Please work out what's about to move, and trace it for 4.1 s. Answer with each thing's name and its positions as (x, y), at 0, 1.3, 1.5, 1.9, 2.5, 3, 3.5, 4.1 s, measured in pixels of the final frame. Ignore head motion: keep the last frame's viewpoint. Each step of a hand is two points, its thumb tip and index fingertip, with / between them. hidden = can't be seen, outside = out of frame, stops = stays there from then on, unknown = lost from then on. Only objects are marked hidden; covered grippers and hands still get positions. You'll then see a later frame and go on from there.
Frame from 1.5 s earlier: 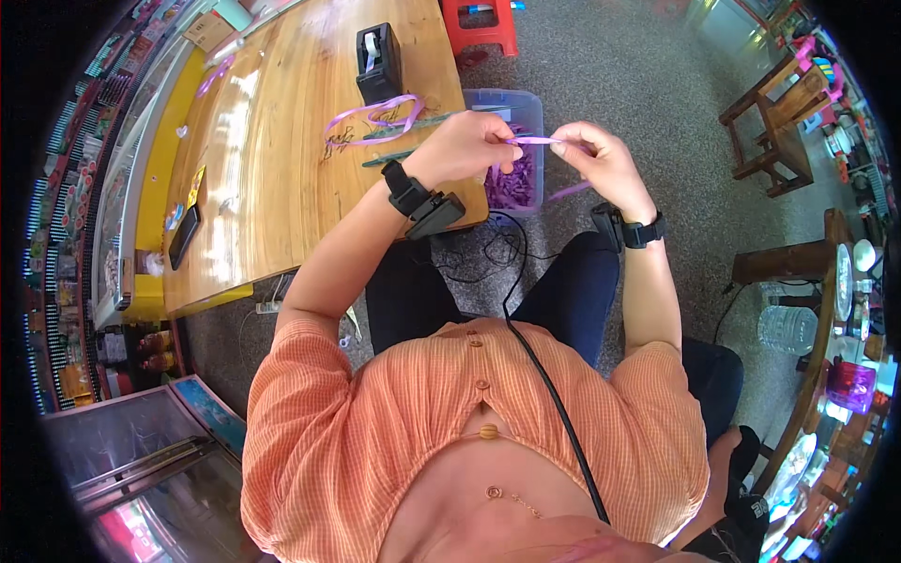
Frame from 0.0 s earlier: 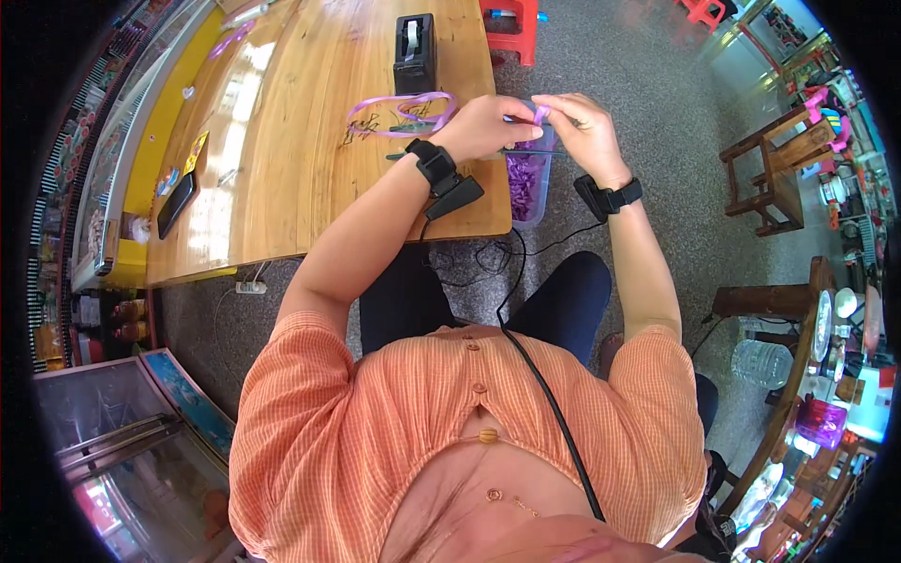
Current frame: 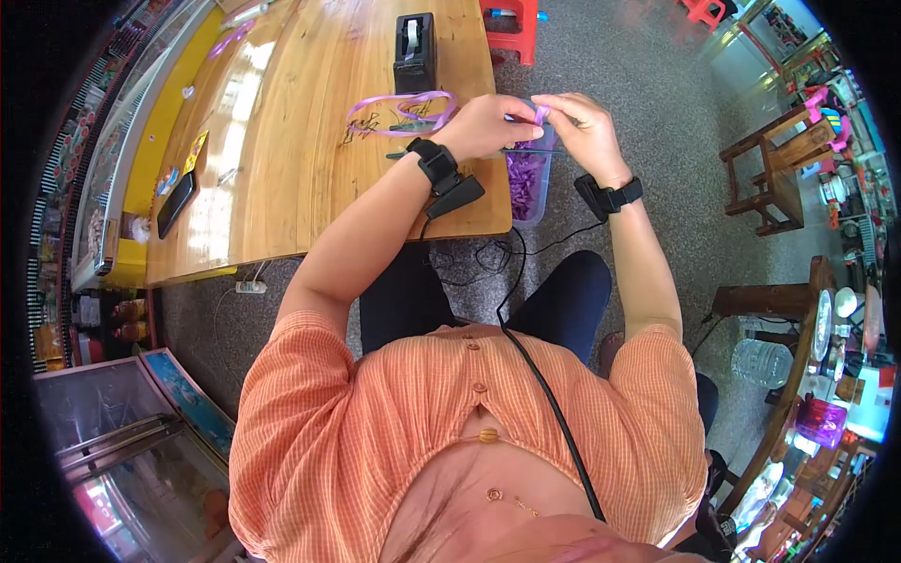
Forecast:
purple ribbon: (541, 114) (514, 133) (514, 131) (511, 157) (523, 204) (526, 200) (518, 202) (517, 206)
left hand: (538, 134)/(533, 127) (509, 110)/(516, 104) (507, 123)/(517, 116) (504, 128)/(517, 119) (510, 262)/(508, 262) (492, 283)/(490, 281) (509, 275)/(509, 263) (520, 278)/(515, 275)
right hand: (549, 112)/(539, 100) (511, 131)/(504, 124) (511, 135)/(505, 129) (511, 204)/(507, 207) (533, 268)/(518, 273) (527, 243)/(518, 248) (513, 277)/(510, 280) (510, 291)/(505, 295)

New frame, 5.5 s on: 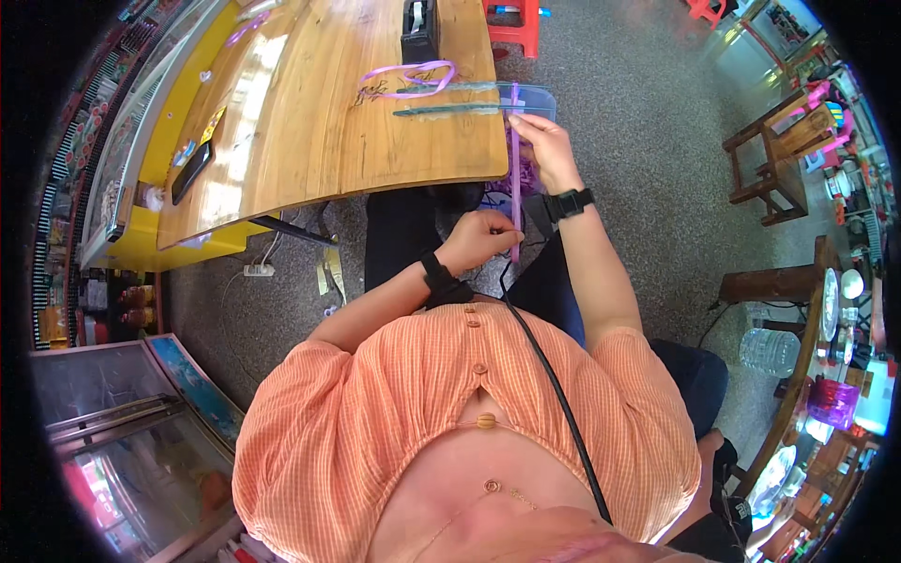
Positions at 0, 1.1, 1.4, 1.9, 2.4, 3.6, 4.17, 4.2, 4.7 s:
purple ribbon: (515, 172) (526, 151) (518, 51) (511, 101) (518, 130) (523, 133) (527, 94) (526, 93) (520, 99)
left hand: (518, 237)/(513, 236) (534, 223)/(547, 214) (503, 35)/(498, 1) (510, 84)/(503, 84) (512, 84)/(503, 86) (516, 87)/(508, 88) stops
right hand: (515, 122)/(510, 119) (542, 164)/(521, 149) (519, 29)/(510, 21) (501, 91)/(494, 85) (519, 170)/(518, 182) (530, 184)/(527, 195) (522, 54)/(522, 67) (520, 52)/(521, 65) (510, 62)/(513, 73)

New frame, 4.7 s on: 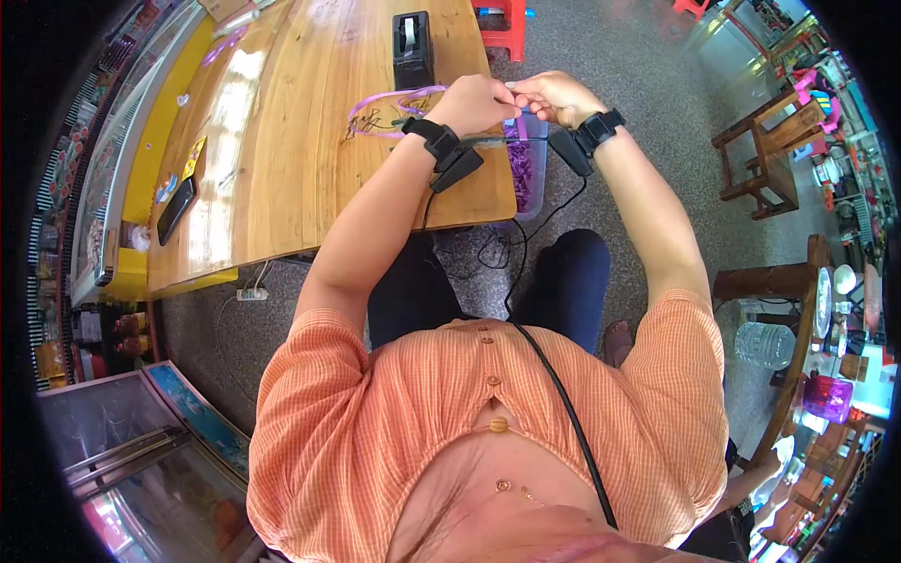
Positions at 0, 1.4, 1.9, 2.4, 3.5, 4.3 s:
small piece of clear tape: hidden hidden hidden hidden (425, 69) (521, 115)
left hand: (516, 112)/(509, 106) (512, 110)/(504, 107) (526, 132)/(517, 146) (530, 145)/(528, 159) (545, 160)/(531, 165) (532, 155)/(522, 163)
right hand: (510, 85)/(513, 96) (521, 147)/(513, 150) (526, 147)/(519, 150) (436, 51)/(444, 59) (423, 75)/(434, 82) (525, 113)/(532, 115)

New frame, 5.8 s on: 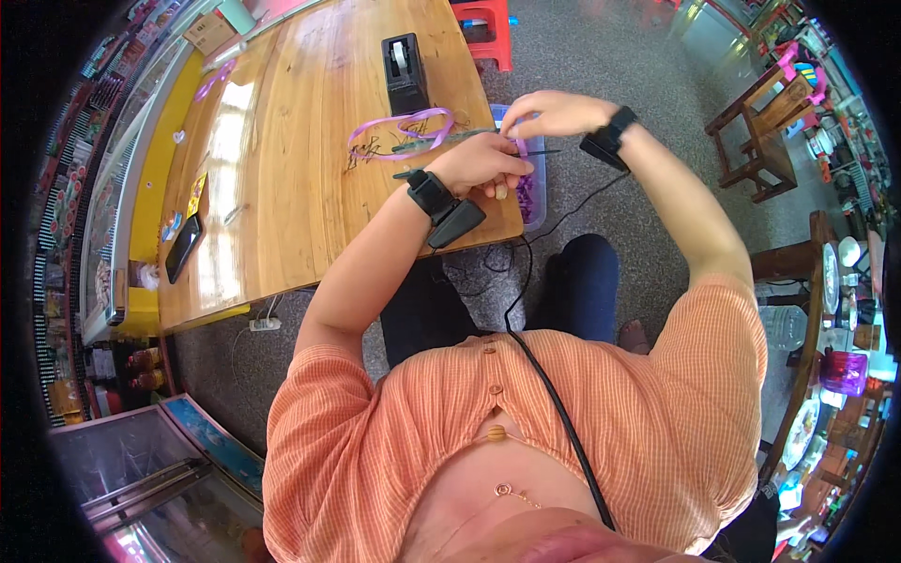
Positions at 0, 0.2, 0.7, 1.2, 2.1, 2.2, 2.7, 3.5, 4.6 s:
purple ribbon: (521, 145) (523, 141) (520, 142) (517, 143) (515, 144) (515, 143) (517, 144) (518, 145) (573, 146)
left hand: (531, 169)/(525, 175) (535, 167)/(528, 174) (530, 166)/(523, 174) (530, 167)/(525, 170) (499, 128)/(496, 139) (501, 127)/(496, 141) (508, 127)/(501, 143) (519, 135)/(505, 139) (509, 129)/(502, 137)
right hand: (521, 139)/(513, 137) (562, 122)/(550, 120) (534, 138)/(513, 147) (510, 166)/(500, 164) (522, 132)/(507, 136) (523, 133)/(507, 137) (522, 134)/(508, 136) (526, 128)/(520, 139) (570, 132)/(564, 138)

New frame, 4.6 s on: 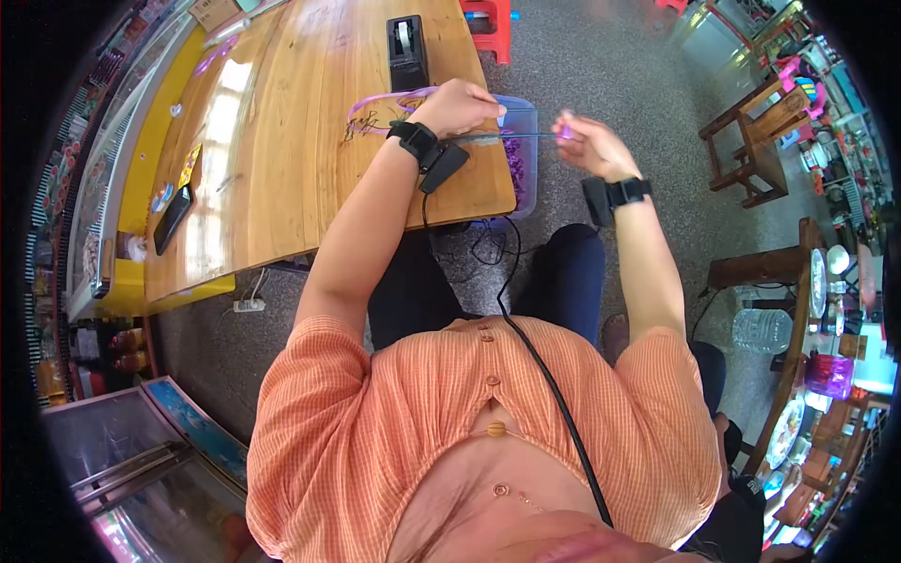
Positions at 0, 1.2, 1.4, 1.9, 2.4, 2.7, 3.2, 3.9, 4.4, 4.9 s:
purple ribbon: (383, 108) (383, 108) (383, 108) (383, 108) (383, 108) (383, 108) (414, 101) (590, 104) (573, 126) (552, 131)
left hand: (504, 112)/(497, 119) outside unknown
right hand: (564, 118)/(557, 124) (487, 176)/(483, 172) (487, 180)/(484, 172) (487, 177)/(482, 172) (480, 182)/(477, 176) (495, 175)/(492, 170) (487, 177)/(487, 169) (640, 125)/(626, 118) (586, 137)/(582, 120) (562, 142)/(561, 125)

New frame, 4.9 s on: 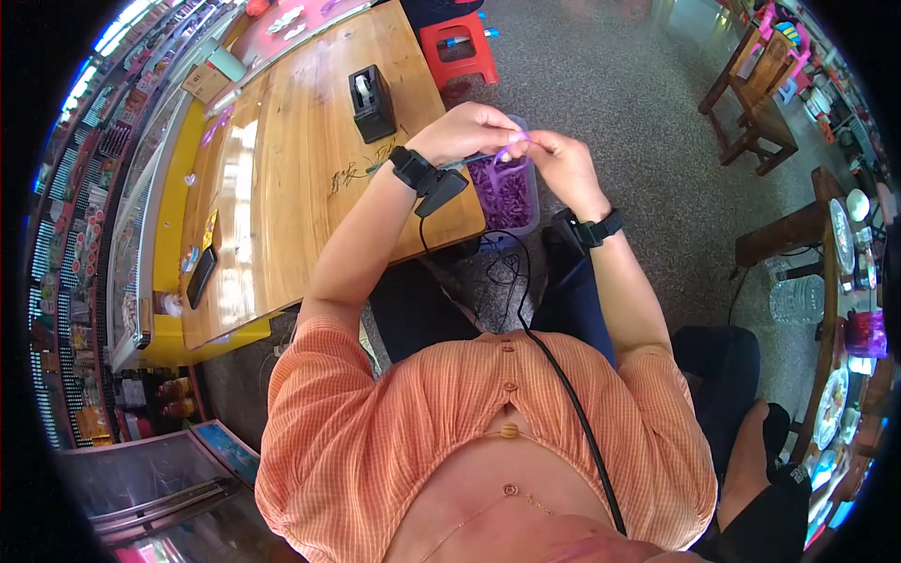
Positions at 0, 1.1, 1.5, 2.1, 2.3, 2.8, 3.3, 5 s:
purple ribbon: (510, 145) (491, 140) (491, 175) (508, 214) (506, 208) (506, 216) (498, 196) (510, 205)
left hand: (514, 138)/(520, 145) (474, 137)/(488, 129) (472, 138)/(484, 130) (481, 154)/(489, 137) (513, 239)/(515, 230) (516, 255)/(518, 245) (518, 255)/(518, 266) (526, 266)/(532, 265)
right hand: (524, 153)/(520, 136) (489, 145)/(479, 144) (492, 212)/(488, 216) (518, 278)/(518, 282) (522, 285)/(521, 289) (519, 294)/(516, 300) (519, 222)/(511, 229) (511, 184)/(492, 177)

